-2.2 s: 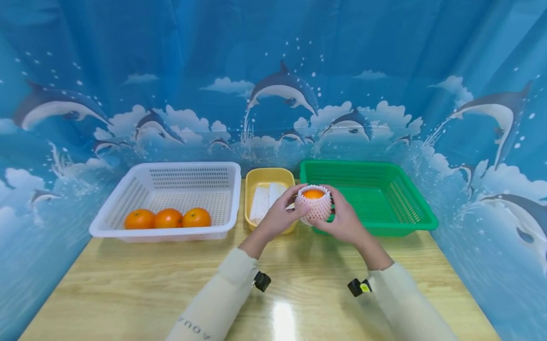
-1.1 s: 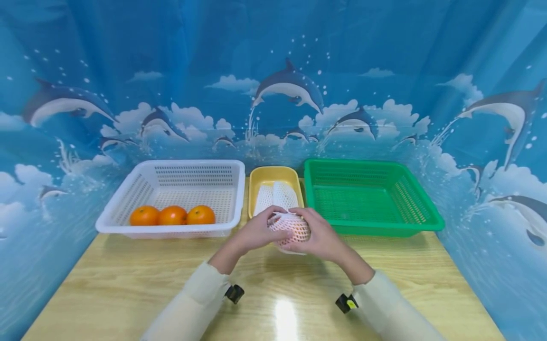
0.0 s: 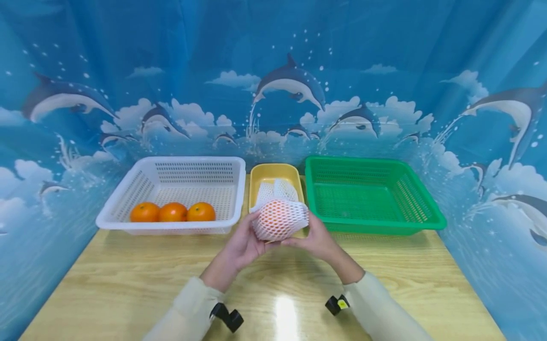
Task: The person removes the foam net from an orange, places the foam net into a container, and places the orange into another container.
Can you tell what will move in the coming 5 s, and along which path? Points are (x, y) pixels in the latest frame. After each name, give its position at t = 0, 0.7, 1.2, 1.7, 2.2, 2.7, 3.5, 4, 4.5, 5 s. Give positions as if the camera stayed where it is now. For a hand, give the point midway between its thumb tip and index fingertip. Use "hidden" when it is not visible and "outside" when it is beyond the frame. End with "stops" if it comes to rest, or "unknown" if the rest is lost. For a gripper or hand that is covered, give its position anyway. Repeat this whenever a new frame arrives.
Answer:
orange: (275, 220) (283, 231) (277, 251) (276, 260) (274, 267) stops
white foam net sleeve: (280, 220) (283, 232) (277, 253) (276, 261) stops
left hand: (265, 207) (262, 218) (269, 243) (273, 256) (272, 261) (269, 261) (270, 260) (272, 262) (266, 263) (268, 266)
right hand: (283, 224) (286, 229) (276, 251) (274, 263) stops

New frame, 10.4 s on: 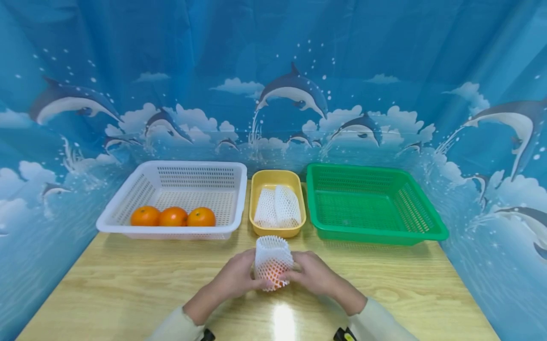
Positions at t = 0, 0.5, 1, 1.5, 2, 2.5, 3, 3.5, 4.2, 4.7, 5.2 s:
white foam net sleeve: (273, 261) (271, 258) (273, 257) (273, 256) (271, 252) (272, 248) (273, 246) (272, 243) (271, 244) (270, 247) (271, 218)
left hand: (271, 270) (268, 269) (266, 270) (269, 269) (270, 267) (267, 266) (272, 263) (269, 260) (272, 258) (277, 268) (270, 266)
right hand: (276, 270) (273, 268) (271, 271) (275, 271) (275, 266) (272, 266) (275, 265) (276, 261) (277, 262) (276, 260) (278, 240)

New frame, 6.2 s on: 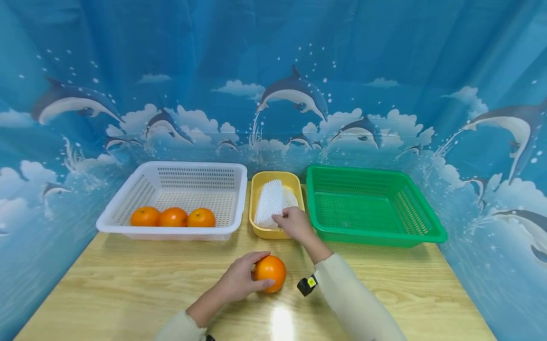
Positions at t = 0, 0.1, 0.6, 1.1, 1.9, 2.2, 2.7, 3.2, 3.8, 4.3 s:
right hand: (278, 221) (279, 221) (277, 214) (269, 204) (267, 215) (269, 218) (270, 216) (273, 207) (246, 200) (235, 211)

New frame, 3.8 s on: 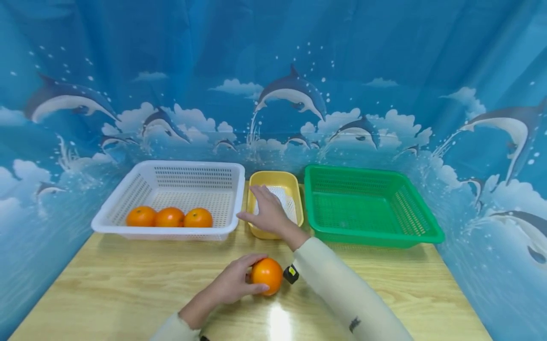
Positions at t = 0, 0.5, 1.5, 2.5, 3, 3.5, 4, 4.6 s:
orange: (267, 277) (266, 278) (251, 274) (217, 183) (218, 188) (214, 202) (219, 204) (221, 204)
left hand: (267, 271) (266, 273) (248, 262) (216, 176) (220, 185) (217, 202) (219, 198) (221, 199)
right hand: (243, 200) (232, 211) stops

